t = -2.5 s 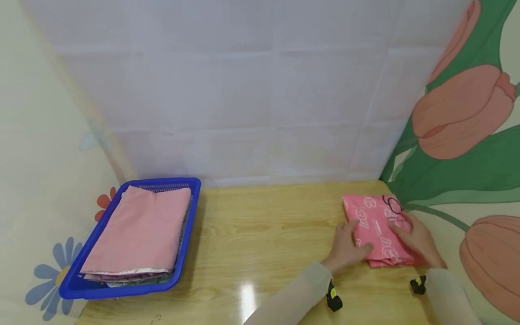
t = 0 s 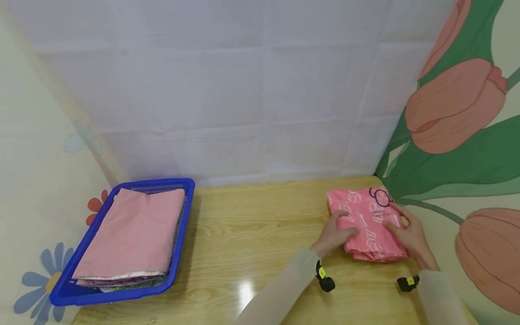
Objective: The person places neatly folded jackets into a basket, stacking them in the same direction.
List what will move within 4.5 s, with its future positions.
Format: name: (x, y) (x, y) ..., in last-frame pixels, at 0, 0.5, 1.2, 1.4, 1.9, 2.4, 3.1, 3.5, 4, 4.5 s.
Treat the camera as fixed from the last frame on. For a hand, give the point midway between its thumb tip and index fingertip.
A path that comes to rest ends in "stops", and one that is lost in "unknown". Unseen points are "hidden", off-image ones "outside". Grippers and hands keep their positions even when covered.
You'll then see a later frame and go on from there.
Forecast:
folded bright pink jacket with cartoon print: (366, 224) (357, 220) (341, 218) (336, 218) (321, 215) (305, 213) (281, 208) (261, 207) (233, 206) (211, 205)
left hand: (347, 221) (337, 215) (317, 212) (312, 211) (297, 206) (280, 202) (253, 201) (234, 200) (205, 195) (182, 191)
right hand: (379, 211) (369, 209) (353, 208) (347, 209) (333, 207) (317, 205) (294, 201) (276, 200) (250, 199) (229, 199)

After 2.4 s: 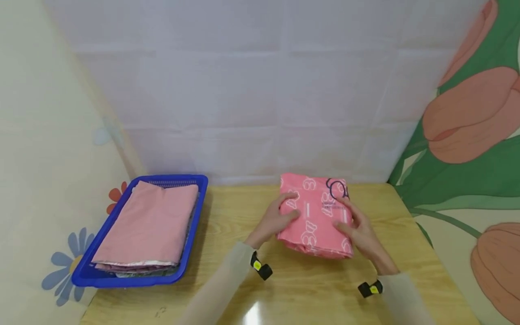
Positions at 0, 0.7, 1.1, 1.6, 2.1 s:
folded bright pink jacket with cartoon print: (314, 215) (290, 209) (271, 207) (244, 204) (222, 202)
left hand: (290, 203) (263, 201) (244, 198) (217, 191) (195, 187)
right hand: (327, 208) (304, 202) (286, 200) (260, 198) (240, 197)

